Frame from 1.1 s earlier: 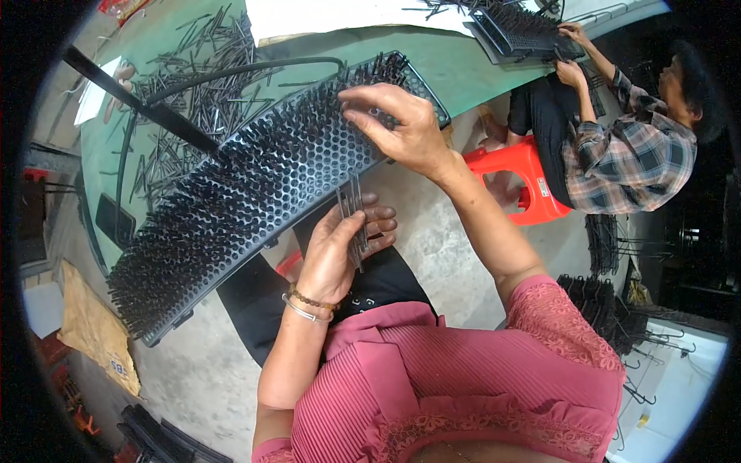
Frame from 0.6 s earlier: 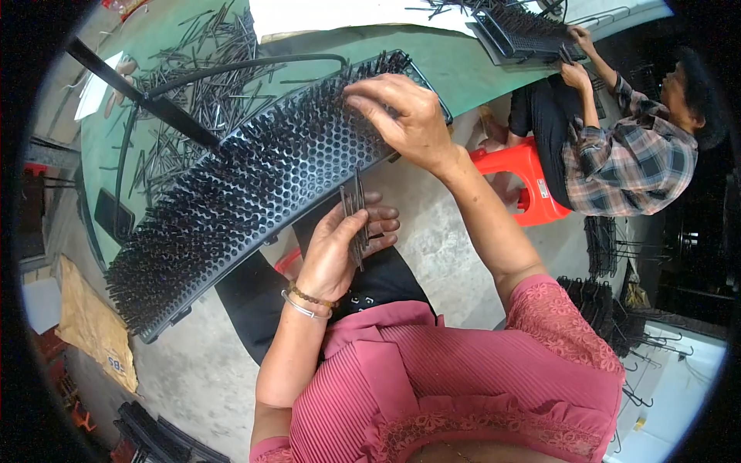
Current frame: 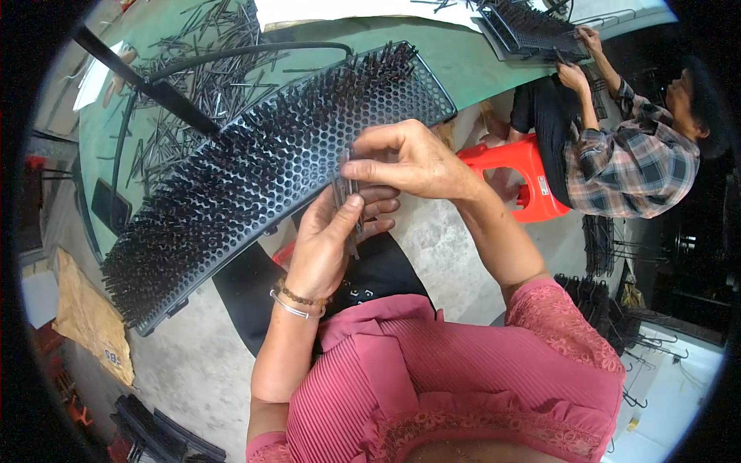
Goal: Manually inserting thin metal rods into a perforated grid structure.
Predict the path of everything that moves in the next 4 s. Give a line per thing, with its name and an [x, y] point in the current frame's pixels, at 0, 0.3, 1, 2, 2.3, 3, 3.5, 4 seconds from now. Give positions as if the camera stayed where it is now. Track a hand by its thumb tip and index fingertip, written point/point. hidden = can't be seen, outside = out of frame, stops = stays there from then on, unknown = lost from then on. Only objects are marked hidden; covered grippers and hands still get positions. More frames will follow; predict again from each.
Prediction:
small bunch of thin metal rods: [347, 208] [347, 225] [348, 230] [346, 233] [338, 228] [347, 102] hidden hidden
left hand: [355, 192]/[370, 176] [353, 204]/[371, 189] [349, 217]/[375, 194] [348, 218]/[373, 196] [341, 213]/[366, 190] [366, 226]/[374, 206] [330, 244]/[338, 223] [236, 299]/[234, 280]
right hand: [353, 171]/[353, 162] [350, 114]/[341, 100] [332, 111]/[320, 98] [325, 137]/[320, 124] [336, 173]/[334, 159] [359, 87]/[351, 78] [346, 116]/[343, 102] [348, 123]/[346, 108]

